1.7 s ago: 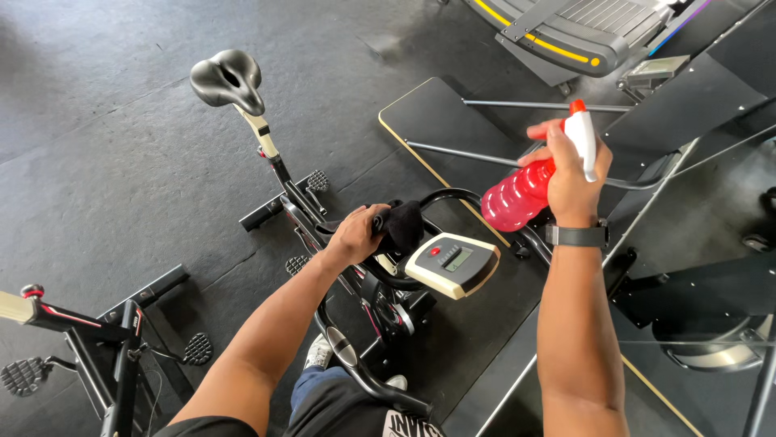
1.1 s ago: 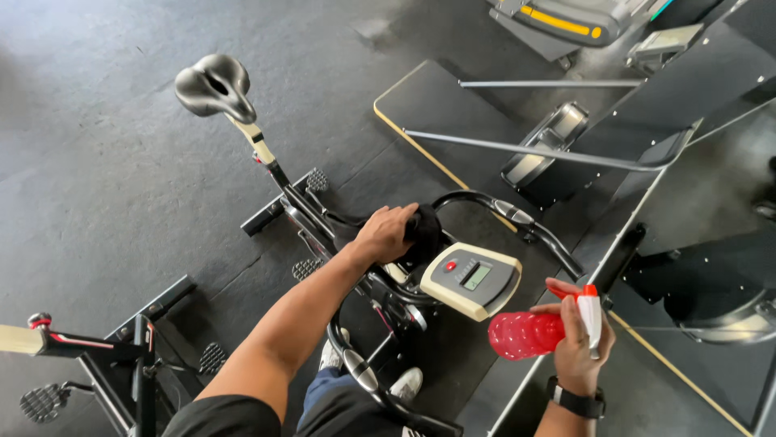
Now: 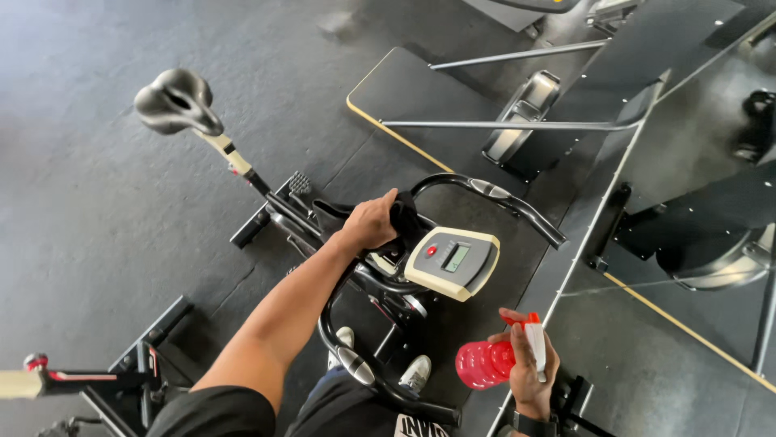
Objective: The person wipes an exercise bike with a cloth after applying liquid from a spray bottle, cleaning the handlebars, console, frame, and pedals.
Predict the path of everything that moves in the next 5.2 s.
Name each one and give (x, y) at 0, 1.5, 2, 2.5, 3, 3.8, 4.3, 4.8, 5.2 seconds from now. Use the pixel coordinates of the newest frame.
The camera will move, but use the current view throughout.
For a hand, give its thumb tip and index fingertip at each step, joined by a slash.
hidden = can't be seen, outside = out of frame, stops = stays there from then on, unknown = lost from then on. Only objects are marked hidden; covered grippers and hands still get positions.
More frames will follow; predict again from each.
red spray bottle with white trigger head: (500, 359) (444, 374) (426, 373) (424, 376) (417, 373) (483, 405) (490, 396) (449, 391) (438, 422)
black cloth: (401, 221) (394, 242) (389, 244) (382, 259) (327, 293) (333, 299) (334, 288) (332, 324) (363, 263)
left hand: (400, 227)/(397, 190) (389, 252)/(383, 215) (379, 256)/(377, 228) (365, 278)/(363, 247) (337, 304)/(340, 299) (321, 280)/(343, 285) (336, 303)/(326, 269) (334, 309)/(342, 317) (362, 283)/(361, 272)
right hand: (517, 325)/(506, 317) (454, 339)/(449, 330) (436, 339)/(434, 330) (435, 343)/(432, 332) (426, 338)/(422, 329) (484, 367)/(473, 357) (487, 363)/(476, 352) (456, 359)/(449, 348) (450, 385)/(444, 372)

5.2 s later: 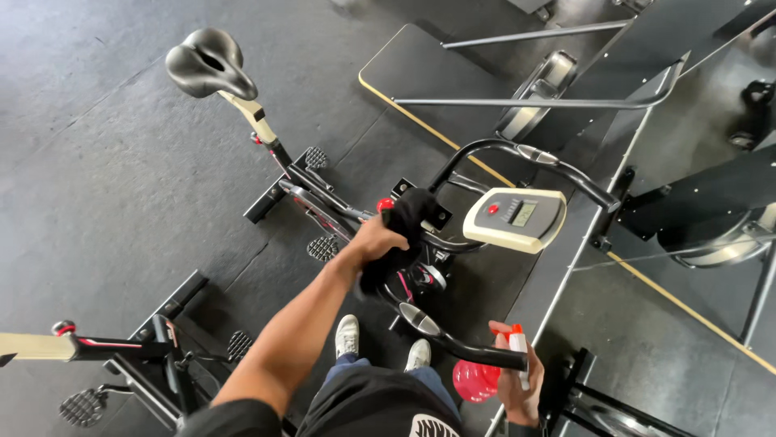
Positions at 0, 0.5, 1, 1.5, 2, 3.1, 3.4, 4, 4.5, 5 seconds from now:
red spray bottle with white trigger head: (490, 373) (477, 323) (493, 318) (417, 266) (439, 257) (446, 263) (451, 264) (449, 262) (446, 276) (442, 281)
black cloth: (405, 228) (381, 245) (372, 265) (369, 267) (388, 237) (391, 234) (378, 254) (363, 262) (371, 245) (375, 238)
left hand: (406, 247)/(401, 238) (390, 261)/(378, 242) (396, 277)/(371, 265) (396, 277)/(388, 283) (395, 260)/(383, 244) (394, 259)/(378, 239) (392, 273)/(371, 257) (398, 274)/(364, 264) (386, 272)/(360, 258) (398, 251)/(383, 235)
right hand: (502, 339)/(493, 328) (471, 294)/(463, 280) (466, 299)/(469, 289) (409, 231)/(407, 211) (446, 231)/(456, 216) (458, 226)/(444, 220) (463, 237)/(469, 223) (462, 234)/(478, 223) (439, 243)/(442, 231) (435, 250)/(426, 236)

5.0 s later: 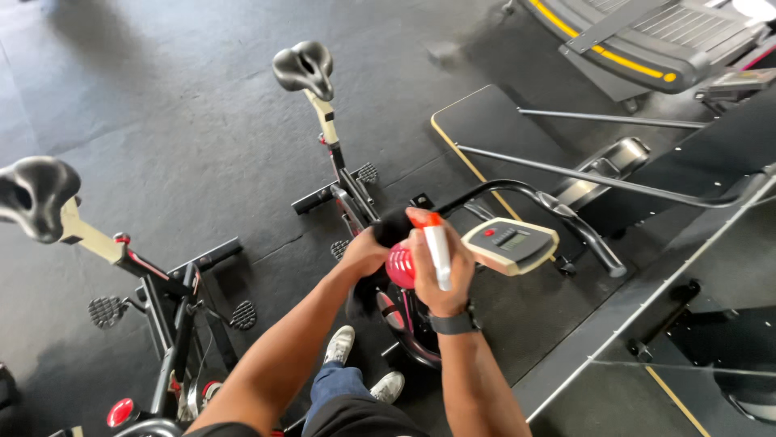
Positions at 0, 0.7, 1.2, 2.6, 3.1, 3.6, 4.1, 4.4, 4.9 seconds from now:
red spray bottle with white trigger head: (412, 259) (418, 251) (418, 241) (414, 218) (415, 218) (417, 221) (421, 220) (417, 221) (411, 228)
black cloth: (387, 234) (373, 250) (406, 232) (463, 217) stops
left hand: (403, 251)/(396, 235) (390, 266)/(380, 254) (402, 253)/(399, 233) (457, 220)/(458, 196) (435, 232)/(453, 208) (437, 228)/(449, 206) (461, 218)/(462, 199) (440, 226)/(446, 213) (439, 221)/(451, 201)
right hand: (414, 229)/(411, 215) (422, 222)/(417, 209) (427, 226)/(423, 206) (419, 204)/(418, 193) (423, 203)/(425, 191) (433, 206)/(433, 193) (436, 205)/(438, 193) (431, 204)/(432, 191) (424, 201)/(419, 187)

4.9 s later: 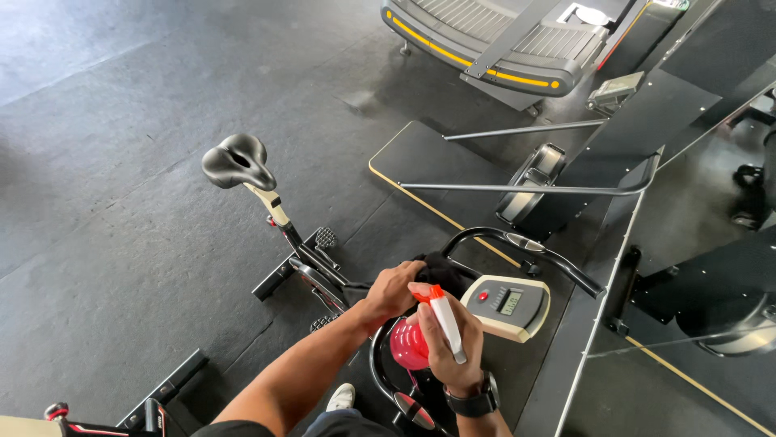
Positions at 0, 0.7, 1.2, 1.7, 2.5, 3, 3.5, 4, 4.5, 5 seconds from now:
red spray bottle with white trigger head: (420, 336) (416, 319) (414, 301) (418, 290) (440, 305) (454, 292) (436, 305) (429, 301) (431, 306) (428, 312)
black cloth: (439, 274) (428, 283) (439, 223) (481, 239) (524, 257) (584, 297) (497, 247) (473, 240) (534, 248) (481, 245)
left hand: (422, 289)/(427, 265) (412, 291)/(417, 274) (433, 210)/(427, 215) (478, 256)/(466, 231) (500, 264)/(516, 241) (560, 293)/(573, 278) (481, 255)/(478, 243) (467, 253)/(444, 249) (506, 253)/(511, 232) (465, 255)/(449, 244)
right hand: (424, 306)/(413, 289) (419, 305)/(413, 288) (415, 301)/(411, 289) (411, 296)/(406, 289) (444, 305)/(424, 298) (451, 293)/(441, 289) (443, 306)/(438, 291) (435, 305)/(426, 295) (428, 313)/(426, 298) (438, 307)/(431, 290)

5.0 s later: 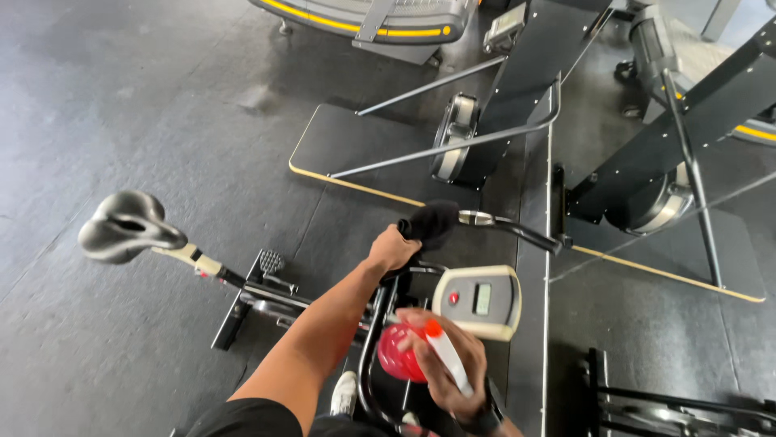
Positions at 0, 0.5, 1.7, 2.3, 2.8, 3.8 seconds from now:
red spray bottle with white trigger head: (412, 350) (424, 377) (407, 347) (418, 336) (411, 345) (407, 355)
black cloth: (432, 225) (394, 235) (441, 275) (411, 267) (418, 252) (396, 249)
left hand: (419, 241)/(401, 234) (377, 256)/(367, 247) (422, 288)/(434, 260) (421, 295)/(395, 244) (417, 284)/(397, 253) (400, 260)/(388, 264)
right hand: (422, 341)/(407, 321) (424, 358)/(413, 339) (418, 344)/(405, 326) (418, 336)/(405, 335) (415, 343)/(407, 320) (422, 348)/(410, 326)

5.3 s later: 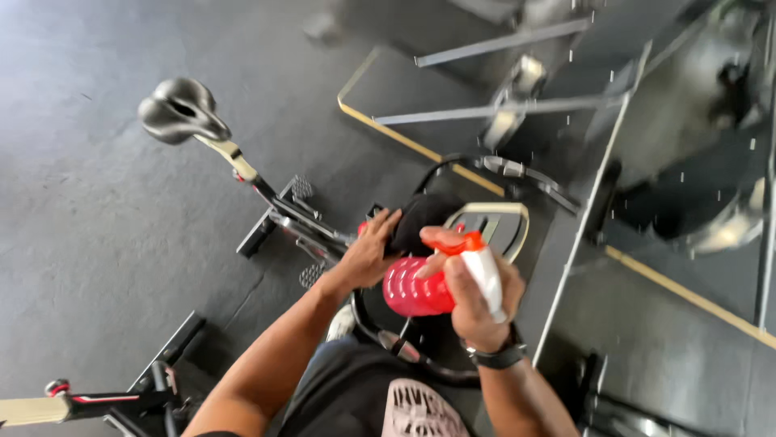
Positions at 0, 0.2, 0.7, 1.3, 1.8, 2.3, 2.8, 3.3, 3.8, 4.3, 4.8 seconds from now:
red spray bottle with white trigger head: (434, 280) (428, 285) (426, 278) (412, 281) (407, 322) (569, 398) (548, 349) (513, 348) (505, 367) stops
black cloth: (420, 220) (395, 222) (363, 230) (353, 274) (332, 294) (343, 311) (351, 289) (355, 288) (355, 238) (358, 253) (380, 278)
left hand: (401, 254)/(400, 214) (385, 266)/(377, 234) (368, 226)/(363, 245) (366, 256)/(383, 273) (349, 297)/(355, 302) (370, 294)/(359, 305) (365, 282)/(367, 288) (375, 292)/(353, 283) (384, 266)/(350, 244) (383, 270)/(339, 237) (373, 263)/(364, 250)
right hand: (454, 255)/(441, 239) (441, 263)/(429, 246) (444, 261)/(424, 242) (422, 262)/(406, 244) (404, 288)/(388, 272) (572, 393)/(530, 389) (538, 338)/(514, 327) (508, 336)/(489, 322) (488, 358)/(476, 339) (481, 352)/(467, 340) (488, 356)/(476, 339)

